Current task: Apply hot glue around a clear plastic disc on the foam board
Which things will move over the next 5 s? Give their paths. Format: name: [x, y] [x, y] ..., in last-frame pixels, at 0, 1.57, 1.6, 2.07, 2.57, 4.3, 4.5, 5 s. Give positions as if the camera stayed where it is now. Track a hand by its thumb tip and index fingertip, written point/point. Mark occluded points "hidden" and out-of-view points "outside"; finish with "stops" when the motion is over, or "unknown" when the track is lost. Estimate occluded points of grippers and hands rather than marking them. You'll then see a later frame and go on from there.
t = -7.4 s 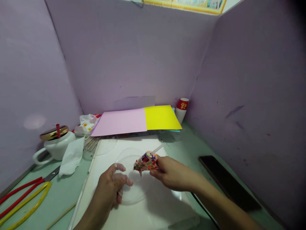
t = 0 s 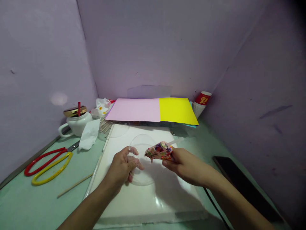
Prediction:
floral patterned hot glue gun: [160, 152] [163, 156] [163, 156] [154, 150] [166, 154] [177, 140] [173, 145] [165, 156]
clear round plastic lid: [145, 164] [139, 144] [139, 143] [142, 152] [139, 149] [139, 160] [144, 175] [141, 172]
left hand: [140, 160]/[137, 154] [119, 163]/[131, 159] [120, 161]/[131, 160] [116, 167]/[129, 162] [114, 164]/[128, 157] [130, 150]/[119, 136] [134, 153]/[130, 151] [131, 155]/[127, 160]
right hand: [164, 164]/[159, 163] [156, 162]/[153, 155] [156, 161]/[153, 155] [160, 157]/[163, 177] [158, 164]/[154, 156] [178, 151]/[191, 161] [174, 155]/[178, 161] [168, 167]/[155, 157]

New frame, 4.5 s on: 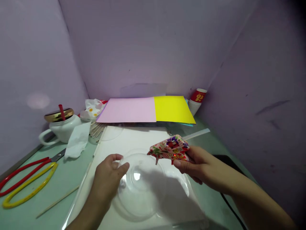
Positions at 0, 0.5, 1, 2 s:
floral patterned hot glue gun: [170, 149] [163, 162] stops
left hand: [128, 160]/[123, 157] [125, 161]/[121, 167] [126, 162]/[125, 154] [126, 163]/[126, 154]
right hand: [173, 160]/[177, 168] [166, 175]/[152, 163] stops

